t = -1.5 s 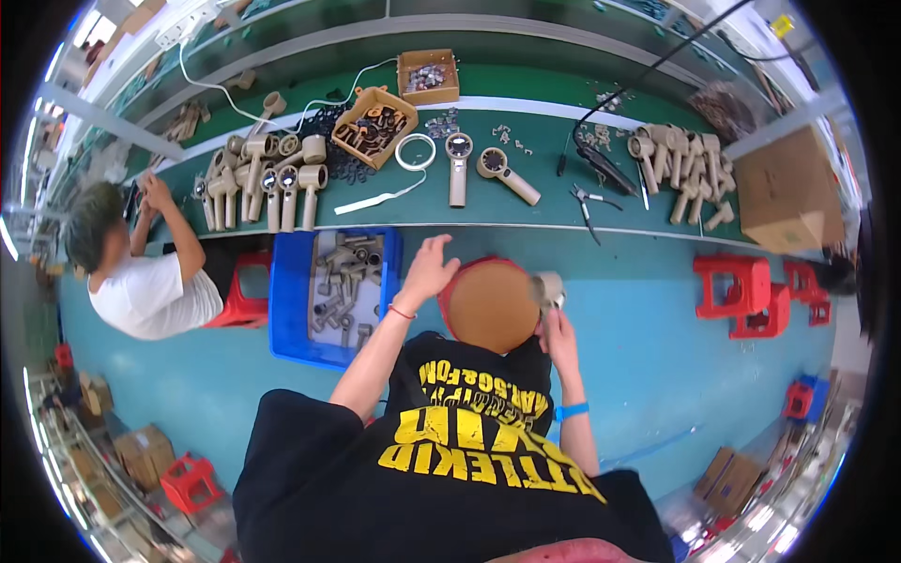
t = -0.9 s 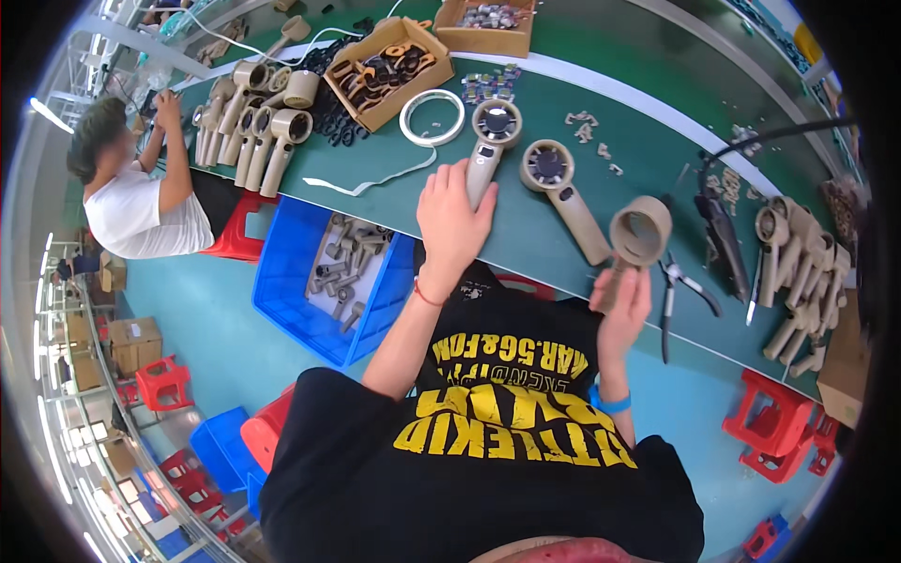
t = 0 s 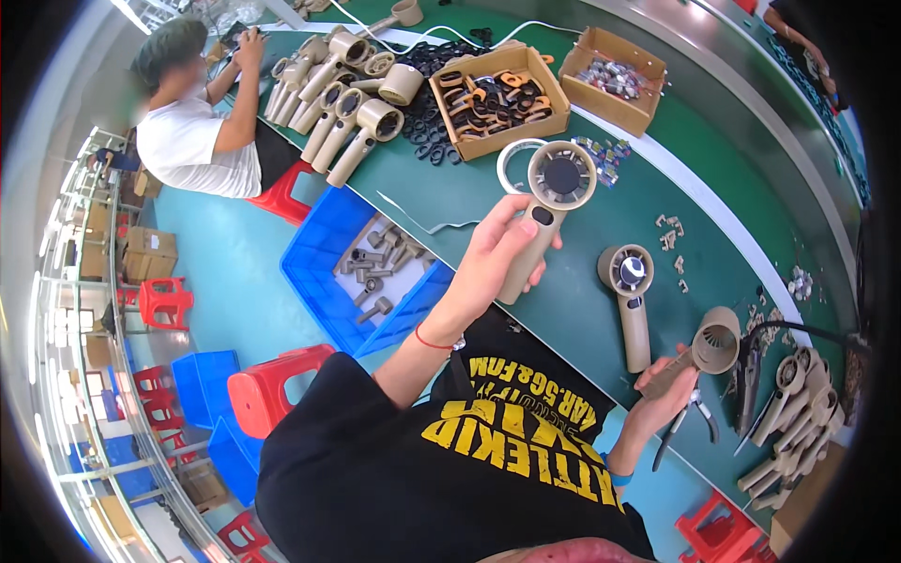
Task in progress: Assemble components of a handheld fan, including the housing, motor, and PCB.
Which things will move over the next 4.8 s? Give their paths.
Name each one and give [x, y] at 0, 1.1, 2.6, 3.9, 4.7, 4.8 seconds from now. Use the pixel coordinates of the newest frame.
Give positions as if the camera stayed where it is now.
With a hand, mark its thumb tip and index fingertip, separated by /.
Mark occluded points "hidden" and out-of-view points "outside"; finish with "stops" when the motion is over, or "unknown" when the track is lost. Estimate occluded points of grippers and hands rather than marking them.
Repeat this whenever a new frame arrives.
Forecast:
empty beige fan housing shell: [698, 356] [695, 357] [574, 299] [570, 264] stops
beige handheld fan: [542, 215] [321, 74] hidden hidden hidden hidden
beige handheld fan with dark rotor: [631, 300] [631, 300] [631, 300] [638, 328] [570, 392] [557, 401]
black electric screwdriver: [748, 380] [748, 380] [748, 380] [748, 380] [763, 378] [768, 422]
left hand: [533, 221]/[546, 205] [326, 58]/[312, 50] [591, 498]/[597, 493] [580, 302]/[613, 258] [561, 432]/[587, 402] [557, 441]/[583, 411]
right hand: [697, 369]/[682, 343] [693, 371]/[682, 345] [562, 331]/[584, 308] [626, 365]/[658, 334] [744, 373]/[777, 363] [791, 406]/[801, 386]

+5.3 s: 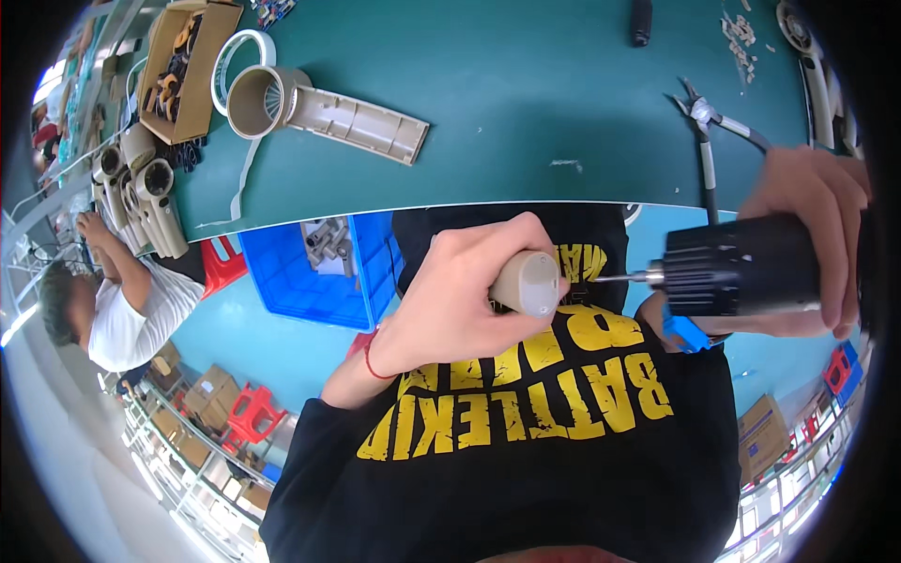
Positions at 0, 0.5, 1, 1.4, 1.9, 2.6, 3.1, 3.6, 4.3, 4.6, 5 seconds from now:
beige handheld fan with dark rotor: [522, 283] [507, 282] [512, 283] [508, 270] [481, 218] [500, 228] [495, 237] [495, 234] [494, 186] [428, 197] [389, 141]
black electric screwdriver: [760, 267] [680, 234] [690, 235] [693, 212] [745, 99] [747, 209] [702, 238] [703, 231] hidden hidden [772, 26]
left hand: [544, 294]/[531, 272] [531, 286]/[512, 268] [532, 287]/[512, 268] [533, 265]/[507, 260] [558, 196]/[528, 94] [536, 225]/[541, 196] [514, 234]/[521, 211] [514, 231]/[514, 214] [565, 142]/[535, 61] [551, 194]/[554, 129] [497, 142]/[478, 93]
right hand: [847, 176]/[774, 64] [802, 303]/[799, 257] [825, 299]/[818, 256] unknown

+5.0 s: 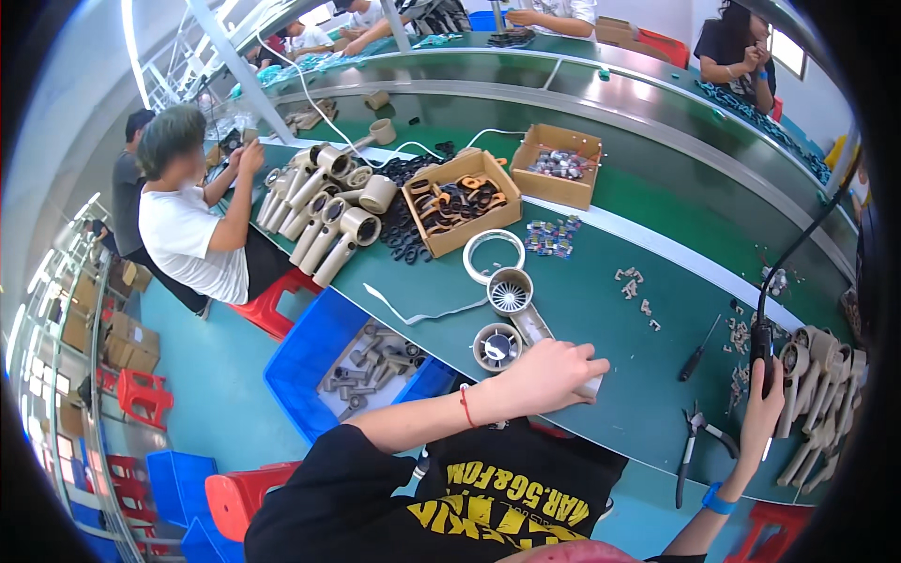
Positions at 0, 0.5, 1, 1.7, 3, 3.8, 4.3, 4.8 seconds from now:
beige handheld fan with dark rotor: [535, 365] [525, 348] [452, 347] [487, 336] [528, 354] [524, 323] stops
black electric screwdriver: [762, 363] [748, 386] [752, 394] stops
left hand: [587, 400]/[598, 371] [565, 384]/[581, 365] [486, 387]/[509, 371] [547, 353]/[557, 336] [598, 353]/[594, 326] [545, 509]/[560, 506] [515, 414]/[532, 424] unknown
right hand: [759, 364]/[767, 358] [734, 407]/[748, 386] [672, 409]/[672, 400] [668, 415]/[664, 411] [649, 415]/[644, 408] [716, 511]/[752, 452] unknown

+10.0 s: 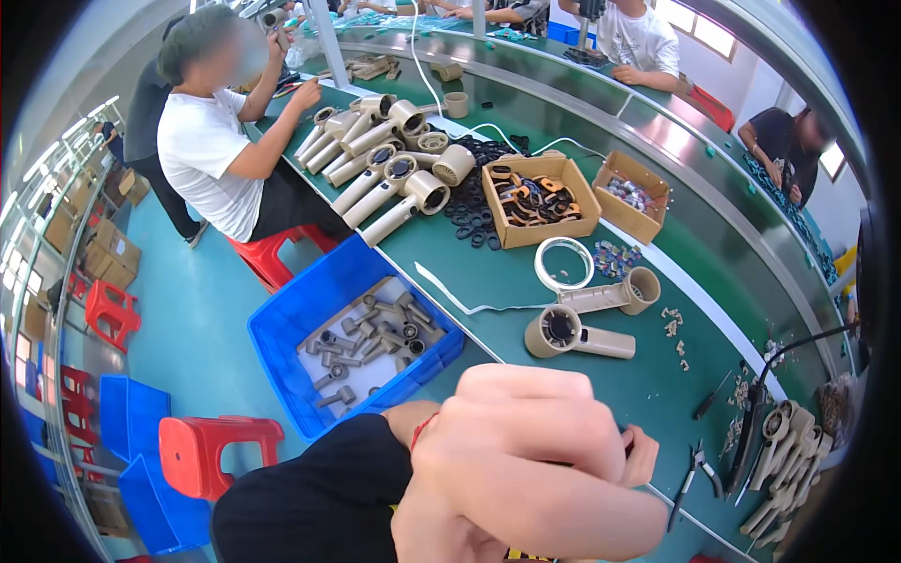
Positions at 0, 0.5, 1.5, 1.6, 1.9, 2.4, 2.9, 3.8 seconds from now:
beige handheld fan with dark rotor: [579, 336] [579, 336] [607, 374] [608, 377] [614, 363] [623, 363] [612, 383] [616, 379]
left hand: [689, 519]/outside outside/[613, 516] [581, 392]/[602, 351] [584, 395]/[607, 356] [582, 380]/[610, 315] [591, 373]/[621, 309] [586, 386]/[624, 363] [584, 387]/[620, 361]
right hand: [632, 430]/[632, 427] [631, 440]/[631, 435] [645, 406]/[655, 394] [644, 402]/[655, 388] [630, 396]/[637, 385] [656, 393]/[639, 388] [626, 418]/[650, 392] [635, 411]/[652, 390]

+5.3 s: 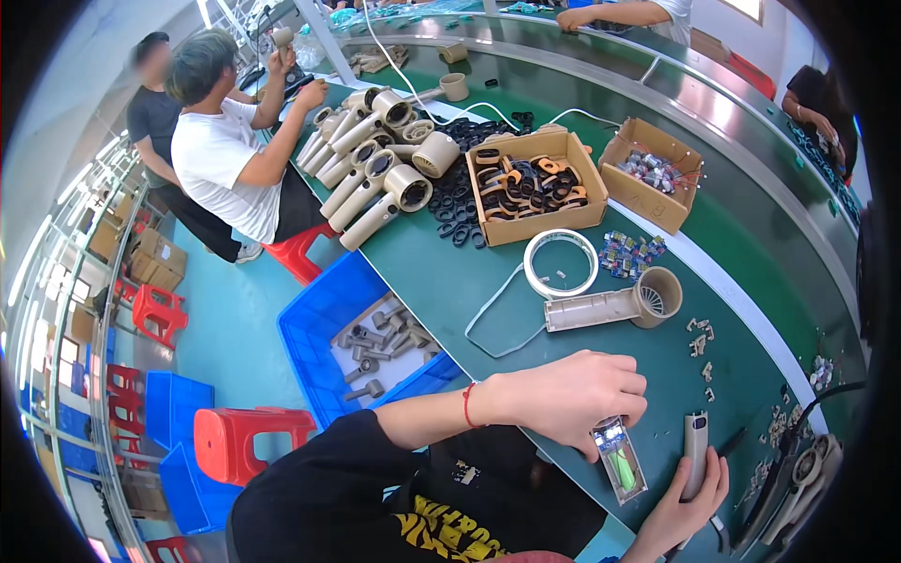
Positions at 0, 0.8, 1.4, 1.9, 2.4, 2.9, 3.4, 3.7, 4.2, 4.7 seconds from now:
beige handheld fan with dark rotor: [607, 434] [610, 429] [604, 434] [603, 437] [608, 436] [613, 436] [608, 455] stops
black electric screwdriver: [771, 486] [771, 486] [771, 486] [771, 486] [771, 486] [780, 478] hidden [721, 523] [711, 481] [749, 521]
left hand: [589, 456]/[623, 423] [601, 442]/[620, 421] [595, 446]/[620, 421] [580, 437]/[625, 409] [578, 427]/[622, 404] [585, 443]/[630, 411] [580, 463]/[620, 440] [583, 464]/[618, 439] [588, 464]/[620, 437] [587, 468]/[629, 437]
right hand: [695, 466]/[715, 455] [604, 453]/[632, 430] [593, 459]/[627, 436] [587, 465]/[626, 436] [590, 460]/[630, 431] [773, 484]/[798, 471] unknown

